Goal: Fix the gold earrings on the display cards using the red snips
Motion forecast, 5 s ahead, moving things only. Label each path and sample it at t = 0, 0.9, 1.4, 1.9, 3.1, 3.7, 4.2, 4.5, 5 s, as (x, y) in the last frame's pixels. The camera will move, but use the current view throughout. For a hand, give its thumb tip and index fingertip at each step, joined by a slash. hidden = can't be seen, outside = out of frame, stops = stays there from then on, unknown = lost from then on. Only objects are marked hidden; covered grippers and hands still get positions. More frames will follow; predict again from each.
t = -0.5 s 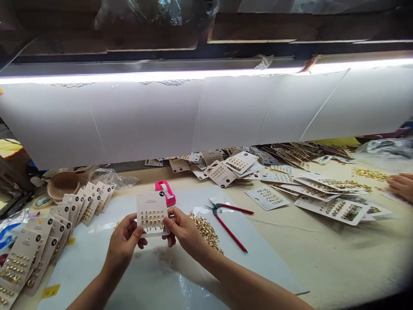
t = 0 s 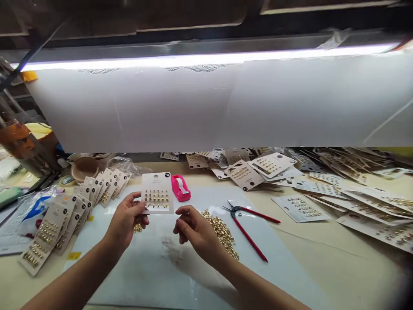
white earring display card: (157, 193) (99, 189) stops
white earring display card: (244, 175) (244, 175) (244, 175) (244, 175) (207, 220) (115, 201) (111, 208) (117, 195) (120, 188)
left hand: (147, 203)/(144, 198) (95, 213)/(90, 198) (120, 227)/(123, 225) (129, 223)/(131, 217) (158, 224)/(160, 215) (112, 206)/(113, 200) (106, 211)/(107, 205) (114, 200)/(112, 193) (125, 196)/(119, 185)
right hand: (176, 221)/(176, 218) (177, 266)/(171, 270) unknown

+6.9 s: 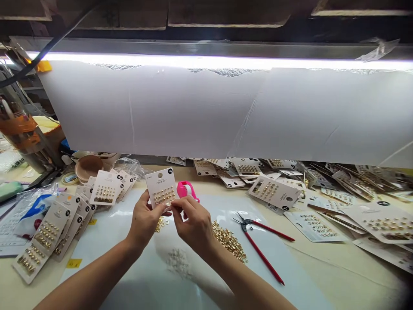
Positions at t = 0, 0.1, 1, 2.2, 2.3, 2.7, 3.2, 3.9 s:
white earring display card: (163, 189) (163, 190) (173, 196) (157, 210) (157, 206) (156, 212) (160, 215) (165, 219)
red-handled snips: (260, 237) (260, 237) (260, 237) (260, 237) (260, 237) (263, 241) (268, 232) (268, 246)
left hand: (169, 201)/(164, 191) (170, 202)/(166, 192) (174, 209)/(171, 190) (161, 225)/(161, 212) (162, 224)/(161, 209) (166, 225)/(164, 209) (167, 229)/(166, 215) (171, 233)/(172, 220)
right hand: (175, 206)/(171, 208) (175, 206)/(170, 208) (172, 215)/(170, 210) (201, 224)/(195, 220) (226, 225)/(221, 224) (252, 245)/(254, 224) (272, 242)/(259, 225) (268, 250)/(257, 235)

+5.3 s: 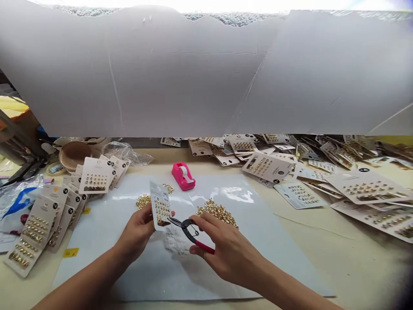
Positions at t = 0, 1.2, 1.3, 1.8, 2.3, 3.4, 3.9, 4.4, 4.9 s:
red-handled snips: (196, 233) (186, 234) (185, 234) (186, 232) (190, 230) (250, 213) (246, 211) stops
left hand: (167, 222)/(171, 209) (163, 220)/(159, 223) (163, 220)/(159, 223) (165, 222)/(163, 222) (164, 214)/(165, 216) (159, 211)/(157, 208) (159, 211)/(158, 208) (160, 213)/(158, 213) (163, 218)/(164, 219)
right hand: (193, 246)/(188, 225) (188, 244)/(182, 231) (188, 244)/(181, 232) (188, 242)/(183, 235) (190, 242)/(181, 222) (236, 205)/(241, 200) (192, 239)/(187, 245) (191, 232)/(187, 235) (173, 215)/(166, 217)

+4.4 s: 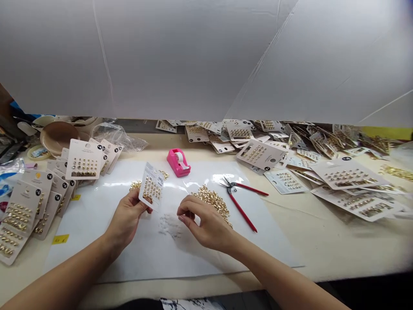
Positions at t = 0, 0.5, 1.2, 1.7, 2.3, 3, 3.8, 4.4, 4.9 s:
white earring display card: (152, 187) (156, 194) (157, 195) (157, 195) (155, 197) (153, 192) (135, 170) (149, 177) (151, 181)
left hand: (154, 198)/(152, 199) (157, 203)/(157, 204) (159, 204)/(157, 208) (160, 204)/(157, 208) (153, 209)/(151, 214) (149, 206)/(153, 212) (139, 183)/(132, 172) (148, 192)/(143, 179) (152, 197)/(149, 182)
right hand: (184, 215)/(181, 219) (167, 200)/(160, 202) (167, 201)/(161, 204) (167, 202)/(159, 206) (163, 207)/(161, 212) (167, 201)/(166, 206) (163, 191)/(157, 193) (167, 193)/(166, 195) (166, 197)/(165, 203)

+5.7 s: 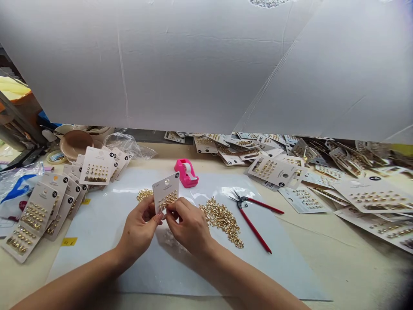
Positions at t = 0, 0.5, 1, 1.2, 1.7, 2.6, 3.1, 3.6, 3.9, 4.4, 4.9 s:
white earring display card: (166, 195) (167, 196) (172, 208) (164, 211) (153, 208) (146, 200) stops
red-handled snips: (255, 211) (255, 211) (255, 211) (255, 211) (255, 211) (259, 217) (256, 207) (256, 207) (254, 211) (259, 214) (226, 201)
left hand: (164, 212)/(163, 197) (160, 206)/(159, 189) (165, 211)/(164, 196) (169, 215)/(168, 205) (166, 220)/(168, 207) (163, 210)/(162, 198) stops
right hand: (171, 209)/(167, 214) (174, 205)/(171, 205) (167, 217)/(169, 221) (172, 216)/(171, 219) (178, 213)/(171, 211) (245, 213)/(243, 199) (202, 202)/(203, 206) (196, 204)/(192, 209) (235, 203)/(235, 196) (250, 217)/(249, 200) (233, 200)/(216, 195)

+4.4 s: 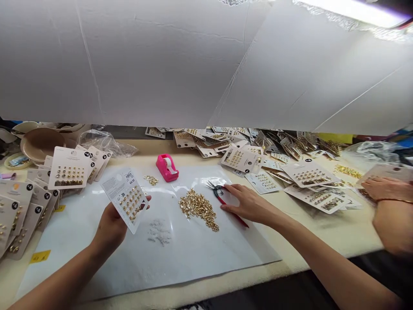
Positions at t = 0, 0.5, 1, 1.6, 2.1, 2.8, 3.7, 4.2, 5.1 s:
red-handled snips: (230, 200) (202, 192) (191, 184) (191, 183) (192, 184) (195, 190) (165, 217) stops
right hand: (223, 204)/(222, 188) (208, 190)/(194, 187) (194, 179)/(183, 181) (195, 178)/(185, 180) (195, 182)/(188, 184) (196, 192)/(191, 187) (164, 226)/(165, 209) (164, 227)/(163, 213) (172, 222)/(166, 215)

